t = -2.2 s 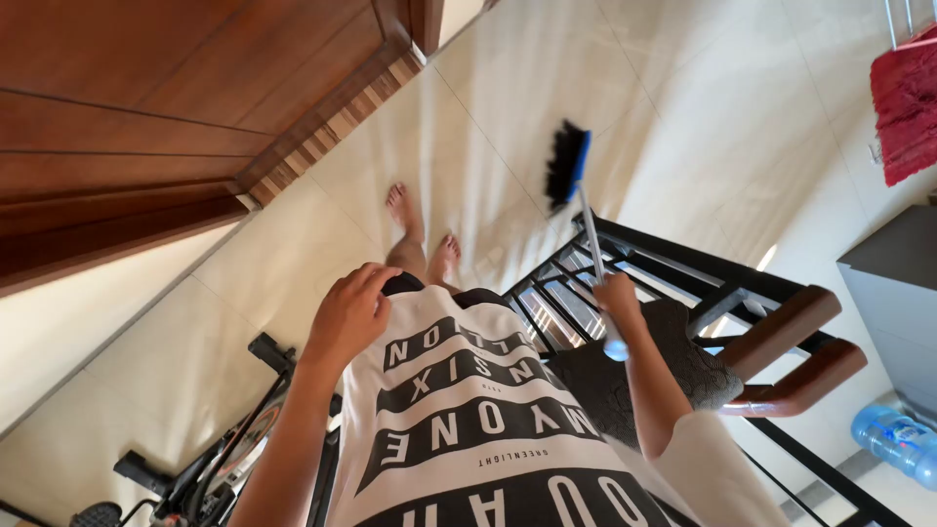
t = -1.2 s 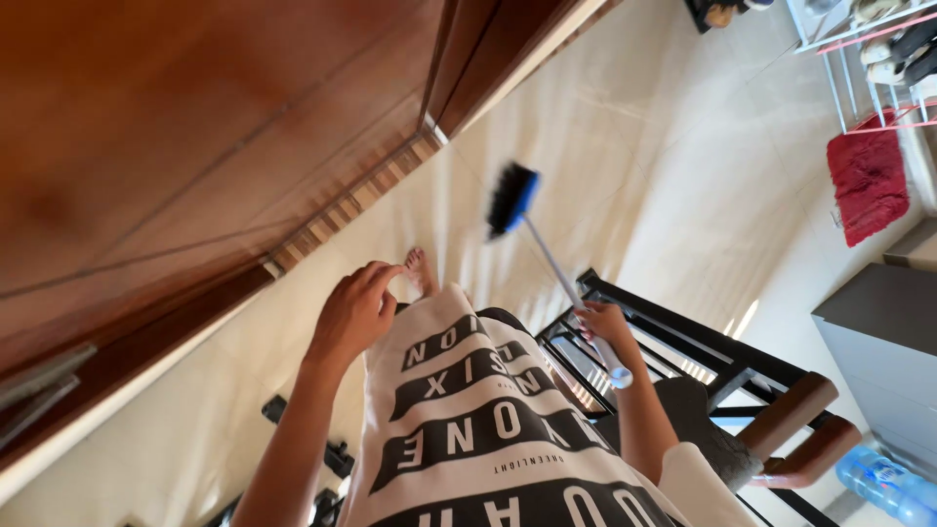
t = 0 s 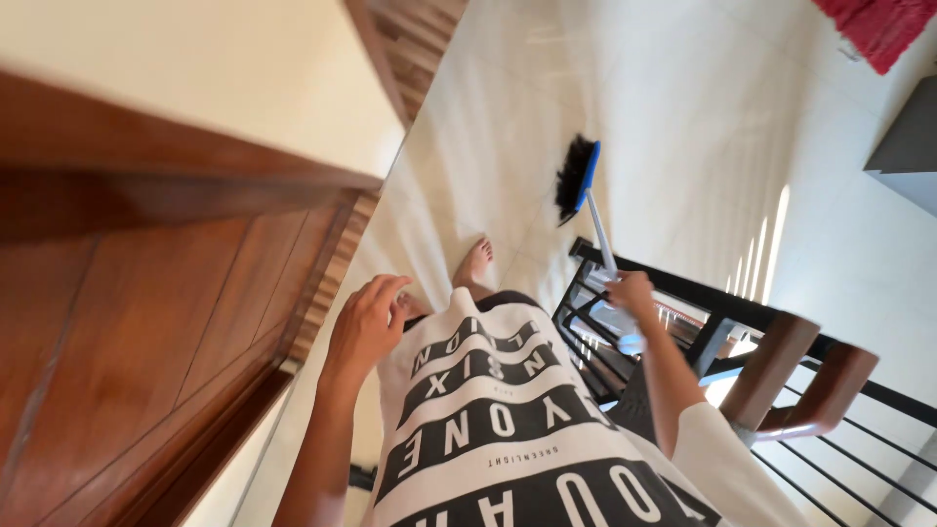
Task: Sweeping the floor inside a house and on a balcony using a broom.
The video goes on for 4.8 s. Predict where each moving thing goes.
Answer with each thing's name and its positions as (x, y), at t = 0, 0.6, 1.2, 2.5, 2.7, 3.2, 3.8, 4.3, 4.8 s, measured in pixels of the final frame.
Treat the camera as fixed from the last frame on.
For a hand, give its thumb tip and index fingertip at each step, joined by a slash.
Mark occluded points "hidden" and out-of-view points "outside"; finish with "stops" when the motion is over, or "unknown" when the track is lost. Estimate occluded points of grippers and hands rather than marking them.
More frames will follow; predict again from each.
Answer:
blue broom with black bristles: (597, 225) (500, 186) (650, 142) outside outside (713, 43) outside outside outside
left hand: (397, 302)/(406, 279) (493, 229)/(512, 208) (511, 54)/(533, 33) outside outside outside outside outside outside
right hand: (607, 283)/(617, 273) (533, 242)/(532, 237) (626, 202)/(640, 199) (615, 63)/(623, 62) (568, 0)/outside (706, 92)/(710, 100) outside outside/(714, 16) outside

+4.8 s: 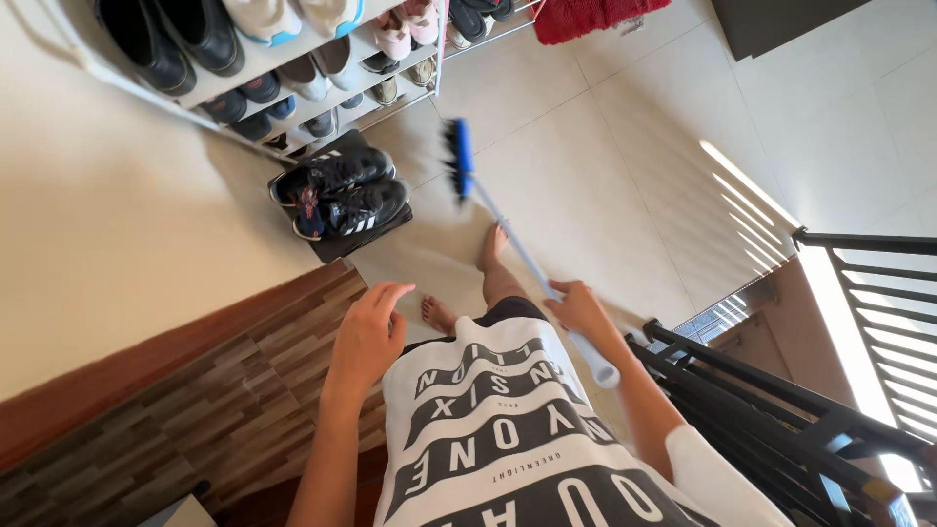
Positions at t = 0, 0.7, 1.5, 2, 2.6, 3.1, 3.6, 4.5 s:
blue broom with black bristles: (504, 225) (652, 199) (629, 148) (690, 19) outside (800, 94) outside outside
left hand: (395, 313)/(409, 285) (526, 149)/(547, 124) outside outside outside outside outside outside
right hand: (546, 302)/(551, 282) (651, 261)/(649, 261) (633, 204)/(633, 201) (677, 99)/(682, 97) (682, 68)/(683, 67) (770, 119)/(769, 128) outside outside

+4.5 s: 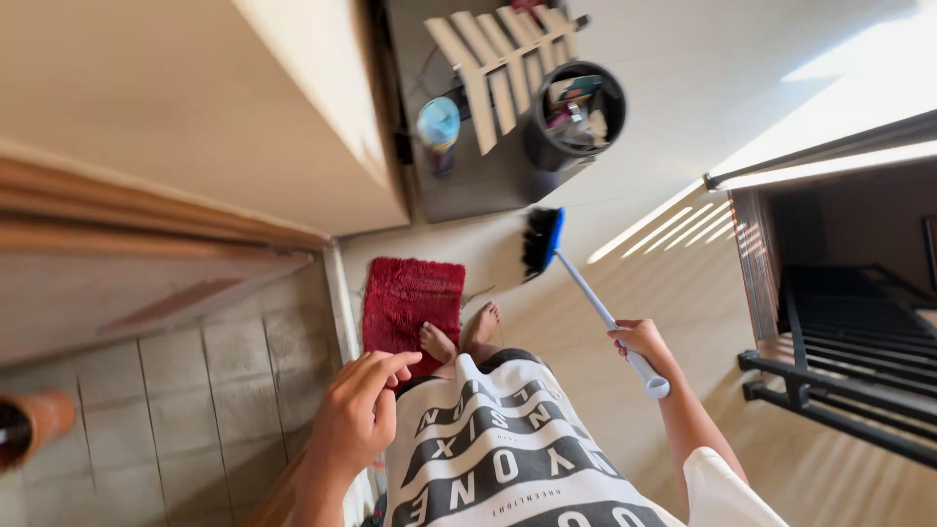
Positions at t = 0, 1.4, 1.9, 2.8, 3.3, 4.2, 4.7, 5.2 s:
blue broom with black bristles: (584, 287) (641, 328) (546, 454) (649, 426) (661, 487) (787, 410) (725, 325) (750, 237)
left hand: (384, 383)/(413, 354) (589, 283)/(632, 285) (571, 269)/(606, 290) (639, 315)/(669, 336) (737, 407)/(768, 427) (809, 297)/(841, 310) (803, 233)/(832, 240) (797, 217)/(826, 224)
right hand: (608, 334)/(609, 324) (625, 400)/(628, 391) (485, 462)/(487, 473) (599, 480)/(594, 473) (605, 502)/(601, 506) (766, 464)/(755, 458) (695, 358)/(693, 362) (735, 294)/(724, 292)

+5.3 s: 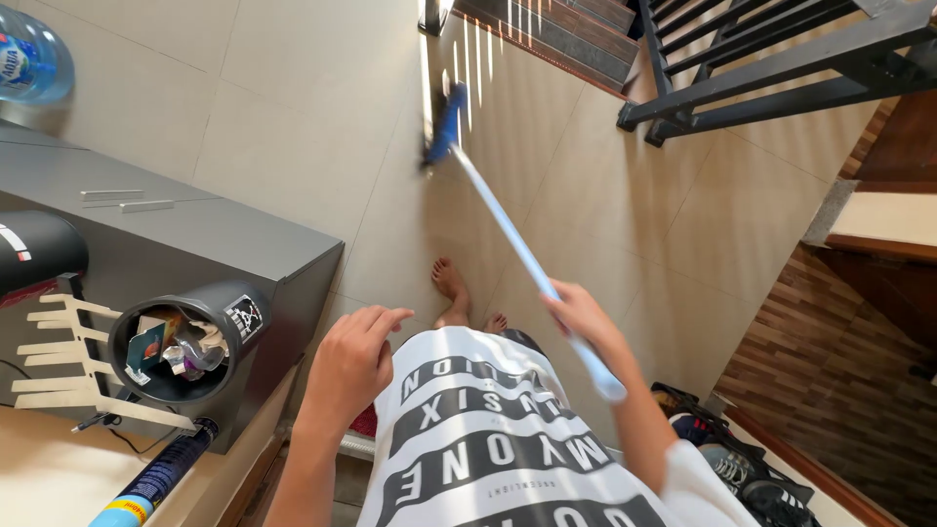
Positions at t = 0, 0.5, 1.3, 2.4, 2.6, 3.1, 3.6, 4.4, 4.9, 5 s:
blue broom with black bristles: (499, 217) (514, 310) (562, 477) (460, 425) (491, 461) (362, 370) (489, 417) (405, 340) (598, 416) (565, 418)
left hand: (379, 342)/(406, 314) (386, 377)/(413, 358) outside outside outside/(269, 526) outside outside outside (464, 506)/(497, 495) (480, 504)/(513, 493)
right hand: (541, 298)/(535, 299) (520, 379)/(525, 382) outside (461, 509)/(460, 511) outside (357, 417)/(360, 421) (473, 499)/(482, 481) (423, 405)/(423, 403) (549, 475)/(562, 468) (534, 464)/(539, 461)

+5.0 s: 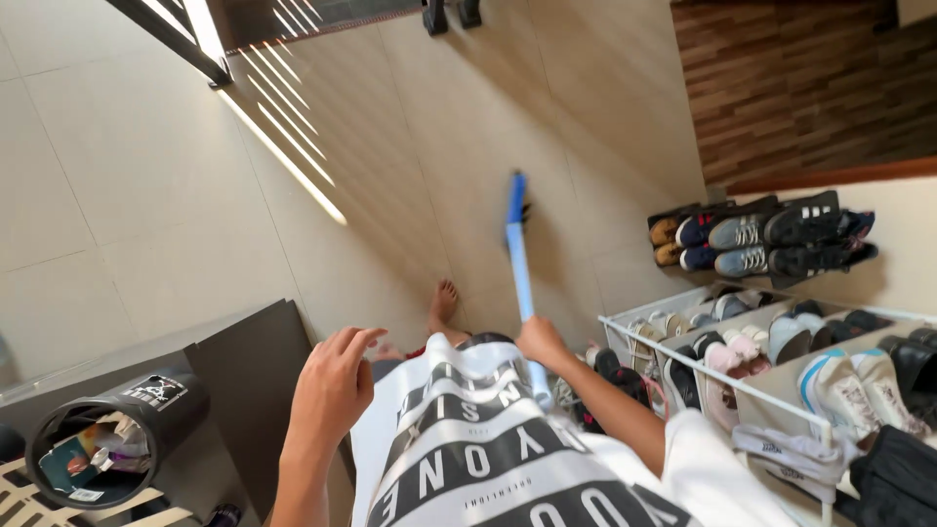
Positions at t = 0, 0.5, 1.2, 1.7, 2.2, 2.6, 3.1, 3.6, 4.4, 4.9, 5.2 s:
blue broom with black bristles: (521, 275) (429, 187) (465, 128) (310, 22) (348, 9) (227, 15) (212, 35) (192, 201) (36, 144) (32, 162) outside
left hand: (357, 360)/(380, 329) (385, 283)/(408, 260) (307, 86)/(321, 54) (195, 86)/(202, 46) outside outside (103, 74)/(78, 50) (83, 296)/(48, 283) outside outside outside
right hand: (522, 333)/(529, 329) (478, 254)/(475, 246) (495, 181)/(498, 182) (396, 61)/(395, 63) (405, 42)/(409, 41) (296, 17)/(292, 27) outside (213, 131)/(210, 138) (87, 86)/(86, 85) (60, 87)/(67, 93) outside

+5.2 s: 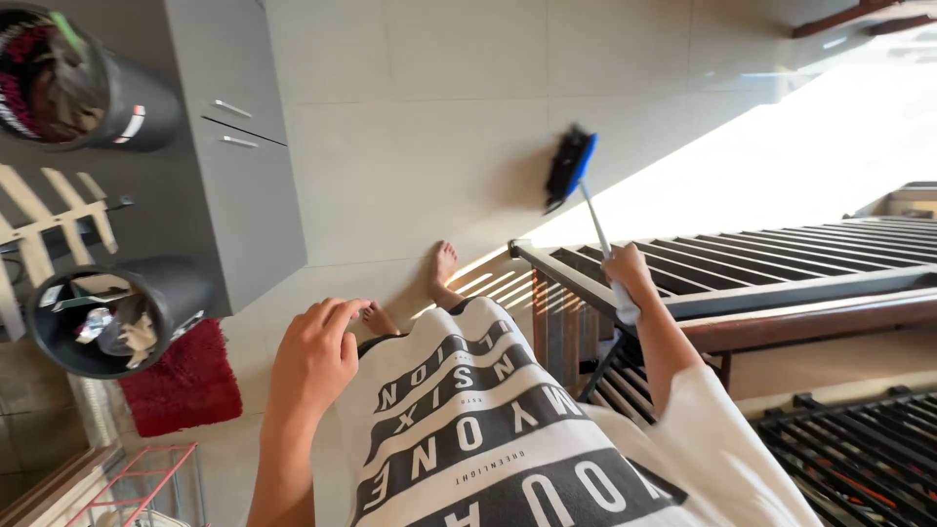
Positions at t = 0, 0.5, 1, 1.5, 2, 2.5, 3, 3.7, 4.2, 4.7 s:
blue broom with black bristles: (596, 220) (468, 192) (501, 187) (477, 128) (361, 104) (433, 32) outside (421, 13) outside outside
left hand: (340, 332)/(363, 306) (367, 303)/(387, 276) (300, 252)/(319, 224) (203, 152)/(220, 120) (113, 116)/(125, 79) (141, 0)/outside outside outside outside outside
right hand: (603, 267)/(605, 268) (515, 265)/(510, 246) (539, 245)/(540, 230) (511, 191)/(514, 171) (411, 153)/(413, 137) (473, 108)/(479, 87) (344, 19)/(346, 11) (460, 68)/(470, 61) (432, 0)/(438, 10) outside

